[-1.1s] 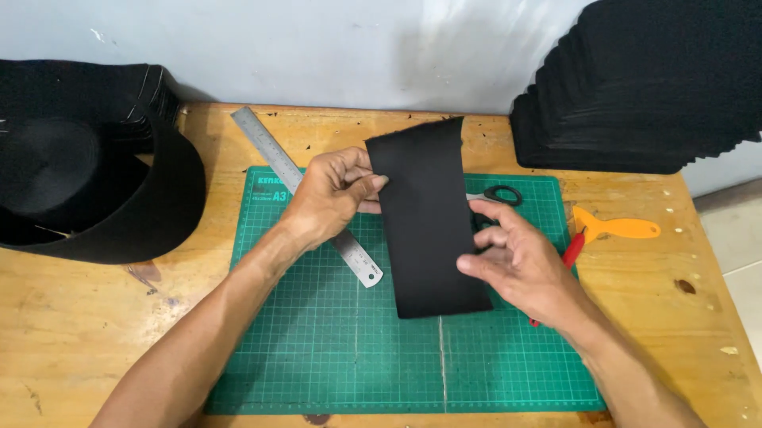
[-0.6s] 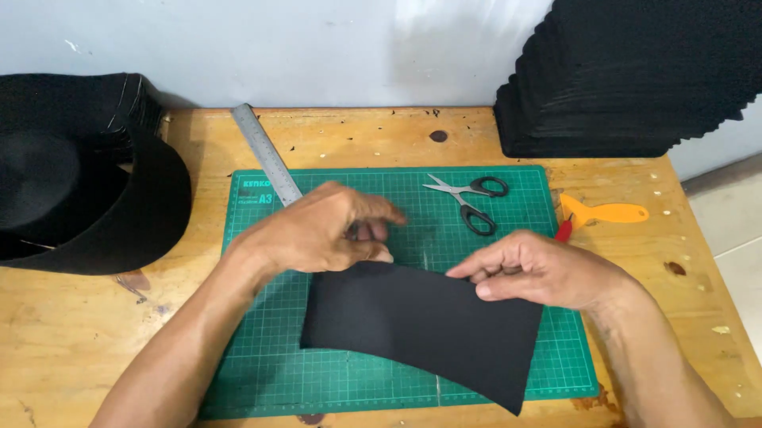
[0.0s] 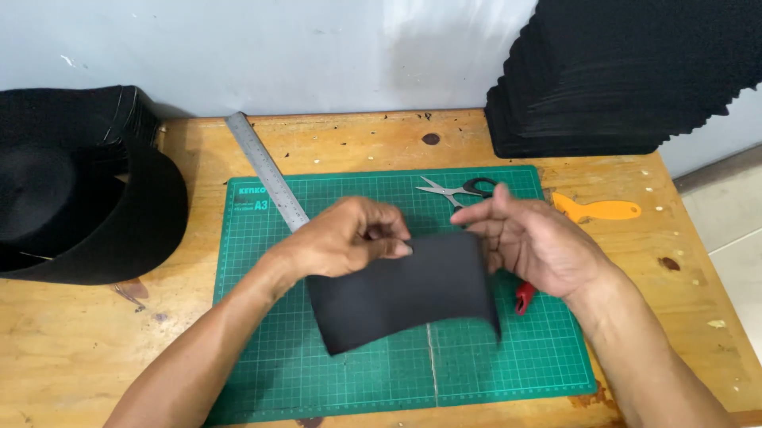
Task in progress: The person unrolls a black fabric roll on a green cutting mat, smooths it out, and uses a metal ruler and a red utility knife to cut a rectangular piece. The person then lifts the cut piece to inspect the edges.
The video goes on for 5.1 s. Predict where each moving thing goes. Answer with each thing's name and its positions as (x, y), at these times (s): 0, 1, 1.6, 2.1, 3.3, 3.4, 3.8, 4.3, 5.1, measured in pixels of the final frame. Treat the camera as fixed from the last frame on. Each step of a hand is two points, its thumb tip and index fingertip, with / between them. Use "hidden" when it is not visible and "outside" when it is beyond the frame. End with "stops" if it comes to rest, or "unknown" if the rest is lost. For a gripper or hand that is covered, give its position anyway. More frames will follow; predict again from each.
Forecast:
black fabric piece: (405, 285) (461, 280) (439, 270) (426, 258) (414, 240) (409, 234) (408, 234) (402, 238) (391, 235)
metal ruler: (283, 200) (283, 200) (287, 205) (284, 238) (259, 247) (267, 274) (260, 289) (257, 301) (269, 303)
left hand: (407, 248)/(411, 248) (407, 249)/(405, 200) (319, 268)/(335, 249) (308, 302)/(273, 312) (276, 251)/(286, 241) (292, 274)/(306, 264) (297, 280)/(319, 263) (293, 292)/(317, 277) (332, 306)/(349, 273)
right hand: (501, 193)/(457, 217) (464, 216)/(466, 198) (464, 248)/(475, 240) (453, 249)/(449, 230) (441, 251)/(442, 209) (441, 250)/(444, 199) (442, 303)/(435, 244) (439, 286)/(430, 240) (431, 272)/(424, 260)

